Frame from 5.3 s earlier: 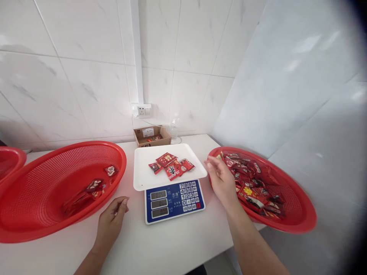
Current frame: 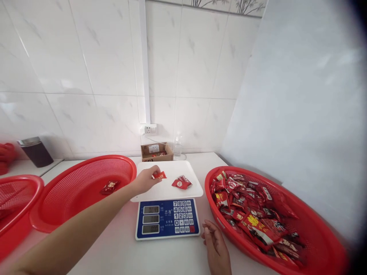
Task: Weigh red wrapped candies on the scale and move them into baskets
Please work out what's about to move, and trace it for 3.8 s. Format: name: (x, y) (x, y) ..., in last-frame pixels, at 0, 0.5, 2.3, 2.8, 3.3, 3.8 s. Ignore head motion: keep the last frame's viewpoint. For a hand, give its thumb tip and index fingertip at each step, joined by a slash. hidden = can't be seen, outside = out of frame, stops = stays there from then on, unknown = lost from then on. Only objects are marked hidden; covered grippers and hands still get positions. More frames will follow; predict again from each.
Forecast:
small red and orange candy: (160, 176) (100, 185) hidden hidden (81, 206) (81, 206)
bunch of red and yellow snack packets: hidden hidden (250, 216) (248, 190) (181, 169) (169, 178)
left hand: (160, 178)/(159, 175) (97, 184)/(103, 182) unknown
right hand: (206, 228)/(203, 223) (196, 221)/(194, 215) (244, 222)/(243, 200) (243, 195)/(238, 182) (181, 165)/(183, 156) (174, 171)/(174, 157)

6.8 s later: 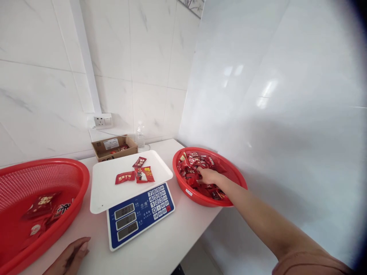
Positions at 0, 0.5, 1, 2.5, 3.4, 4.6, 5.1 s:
red packet with gold print: hidden (206, 180) (203, 172) (125, 185) stops
dark red wrapped candy: hidden hidden hidden (182, 160) (200, 183) stops
right hand: (198, 183)/(197, 173) (208, 185)/(208, 183) (200, 171)/(204, 176) (175, 160)/(173, 154) (197, 181)/(192, 175) (196, 179)/(196, 180) (195, 179)/(196, 181)

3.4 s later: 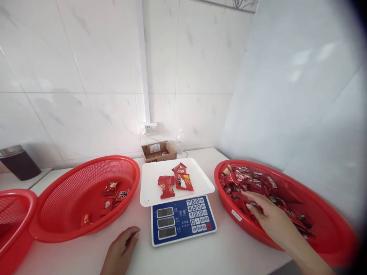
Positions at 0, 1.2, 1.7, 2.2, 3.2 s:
dark red wrapped candy: (254, 207) (258, 205) (258, 206) (257, 205) (261, 202)
right hand: (249, 203)/(241, 193) (249, 200)/(248, 201) (247, 200)/(247, 203) (250, 203)/(245, 193) (258, 204)/(257, 194)

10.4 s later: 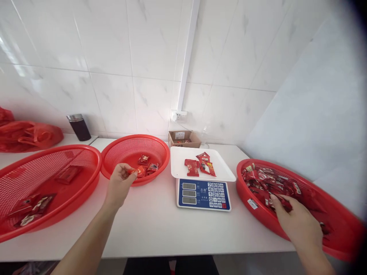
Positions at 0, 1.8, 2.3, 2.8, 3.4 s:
small red and orange candy: (139, 172) (120, 163) stops
dark red wrapped candy: (283, 203) hidden (276, 201) stops
small red candy with gold lettering: hidden hidden (140, 196) (161, 197) (169, 194)

